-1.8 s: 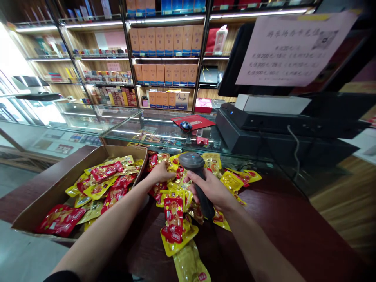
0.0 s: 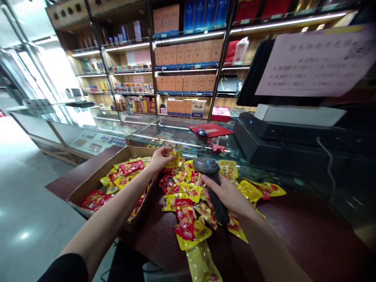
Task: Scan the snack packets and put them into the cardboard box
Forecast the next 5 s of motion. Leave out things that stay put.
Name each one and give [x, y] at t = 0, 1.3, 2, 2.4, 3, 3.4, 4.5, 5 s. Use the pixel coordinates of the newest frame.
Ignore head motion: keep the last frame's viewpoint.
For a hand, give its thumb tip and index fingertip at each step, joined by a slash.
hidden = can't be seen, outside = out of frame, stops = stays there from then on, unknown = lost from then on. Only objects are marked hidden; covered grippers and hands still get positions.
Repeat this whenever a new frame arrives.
black handheld barcode scanner: [211, 183] [222, 176] [216, 178] [208, 183] [200, 187] [200, 187] [202, 188] [216, 179]
yellow snack packet: [173, 159] [142, 156] [142, 156] [142, 156] [142, 156] [142, 156] hidden hidden
yellow snack packet with white label: hidden [191, 174] [188, 174] [186, 165] [183, 162] [183, 162] [135, 161] [135, 161]
left hand: [177, 158]/[172, 152] [199, 181]/[196, 176] [189, 183]/[189, 181] [187, 166]/[183, 165] [183, 164]/[180, 162] [184, 163]/[181, 162] [129, 146]/[125, 143] [183, 160]/[182, 158]
right hand: [201, 175]/[203, 182] [212, 169]/[213, 176] [206, 171]/[208, 178] [198, 177]/[201, 183] [190, 183]/[193, 189] [191, 183]/[194, 189] [191, 182]/[195, 188] [206, 173]/[208, 180]

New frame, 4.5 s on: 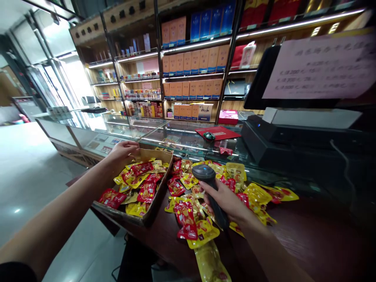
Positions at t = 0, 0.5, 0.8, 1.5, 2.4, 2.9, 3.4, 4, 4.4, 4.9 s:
black handheld barcode scanner: [209, 188] [223, 179] [223, 178] [218, 181] [216, 183] [216, 183] [218, 183] [215, 185] [224, 181] [220, 181]
yellow snack packet: hidden hidden hidden [192, 174] [190, 171] [190, 171] [172, 156] [157, 168] stops
left hand: [140, 148]/[137, 145] [191, 162]/[189, 160] [197, 183]/[195, 176] [193, 179]/[192, 176] [197, 176]/[195, 168] [196, 175]/[195, 168] [179, 157]/[175, 151] [161, 153]/[158, 151] [198, 166]/[194, 163] [186, 179]/[192, 172]
right hand: [199, 182]/[203, 188] [213, 173]/[215, 180] [213, 173]/[215, 180] [209, 175]/[211, 183] [206, 178]/[209, 184] [207, 178]/[209, 184] [208, 177]/[210, 184] [204, 179]/[208, 186] [214, 174]/[215, 182] [210, 176]/[212, 182]

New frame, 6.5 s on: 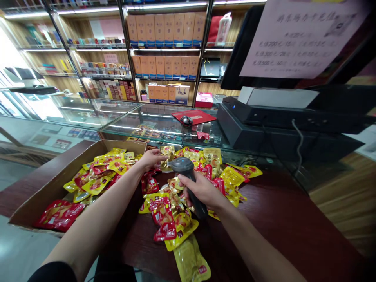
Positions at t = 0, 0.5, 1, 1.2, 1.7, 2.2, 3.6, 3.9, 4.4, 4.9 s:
black handheld barcode scanner: [188, 179] [189, 179] [192, 179] [190, 183] [186, 187] [194, 179] [191, 177] [192, 177] [193, 178] [184, 188]
gold snack packet: [167, 157] [167, 159] [160, 151] [135, 147] [91, 180] [91, 180] [91, 180] [91, 180] [91, 180] hidden
red snack packet: [150, 183] [150, 183] [150, 183] [150, 183] [150, 183] [154, 185] [165, 167] [165, 166] [155, 153] [79, 151]
left hand: [171, 158]/[162, 157] [172, 159]/[164, 156] [166, 151]/[156, 149] [141, 148]/[131, 145] [130, 154]/[126, 151] [165, 187]/[162, 179] [171, 169]/[169, 160] [171, 169]/[169, 159] [162, 156]/[158, 146] [96, 153]/[94, 138]
right hand: [178, 175]/[182, 181] [178, 175]/[183, 181] [180, 174]/[183, 180] [177, 179]/[181, 183] [173, 184]/[178, 187] [181, 176]/[184, 181] [181, 172]/[184, 179] [181, 172]/[184, 179] [181, 173]/[183, 179] [171, 184]/[176, 188]

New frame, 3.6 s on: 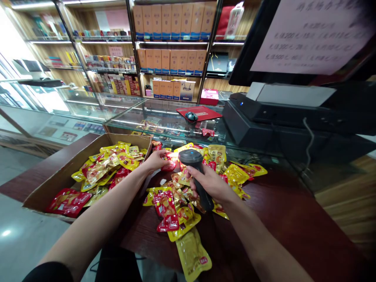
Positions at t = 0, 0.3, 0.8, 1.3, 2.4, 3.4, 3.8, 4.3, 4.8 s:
black handheld barcode scanner: [196, 172] [197, 172] [198, 173] [189, 183] [205, 168] [188, 181] stops
red snack packet: [170, 162] [169, 161] [161, 147] [88, 142] hidden hidden hidden hidden hidden
small yellow snack packet: [168, 156] [168, 156] [168, 156] [168, 156] [172, 161] [169, 157] [168, 155] [169, 156] [163, 149]
left hand: [175, 164]/[174, 155] [175, 164]/[173, 155] [168, 151]/[163, 141] [104, 144]/[101, 131] [171, 167]/[172, 161] [171, 148]/[168, 150] [169, 145]/[165, 147] [169, 145]/[165, 146] [161, 139]/[157, 141]
right hand: [186, 167]/[189, 174] [186, 167]/[189, 174] [187, 167]/[188, 174] [177, 177]/[181, 182] [195, 162]/[196, 169] [177, 178]/[182, 179] [178, 175]/[183, 181] stops

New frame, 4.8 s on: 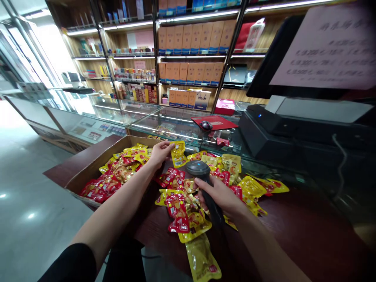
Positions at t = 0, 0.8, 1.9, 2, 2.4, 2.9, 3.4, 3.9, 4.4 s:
black handheld barcode scanner: [204, 184] [203, 186] [222, 173] [217, 176] [210, 171] [209, 178] [197, 181] stops
small yellow snack packet: [178, 154] [138, 153] hidden hidden hidden hidden hidden hidden hidden
left hand: [177, 143]/[173, 145] [144, 134]/[143, 135] [186, 156]/[184, 154] [186, 151]/[181, 151] [185, 145]/[187, 156] [189, 158]/[184, 154] [187, 154]/[182, 151] stops
right hand: [193, 177]/[196, 185] [193, 179]/[196, 185] [213, 166]/[214, 173] [208, 167]/[208, 175] [200, 163]/[201, 172] [199, 172]/[202, 177] [188, 174]/[191, 179] stops

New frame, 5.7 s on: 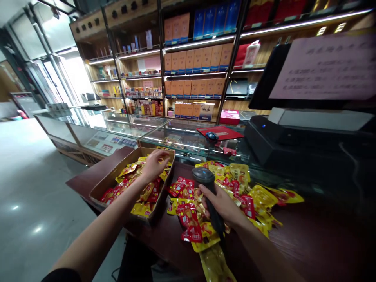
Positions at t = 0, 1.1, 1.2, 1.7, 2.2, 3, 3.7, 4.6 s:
black handheld barcode scanner: [209, 192] [218, 185] [219, 184] [220, 184] [220, 184] [212, 189] [219, 187] [221, 185]
red snack packet: [184, 188] [195, 169] [196, 170] [197, 173] [197, 173] [148, 147] [134, 169] [134, 169]
left hand: [170, 160]/[171, 155] [200, 170]/[197, 167] [201, 171]/[198, 168] [202, 176]/[200, 172] [202, 176]/[199, 173] [153, 149]/[151, 145] [194, 169]/[193, 164] [200, 195]/[200, 184]
right hand: [199, 185]/[201, 190] [209, 177]/[210, 185] [210, 177]/[211, 185] [211, 176]/[211, 184] [211, 176]/[212, 184] [202, 182]/[205, 188] [209, 178]/[211, 185] [211, 177]/[213, 184]

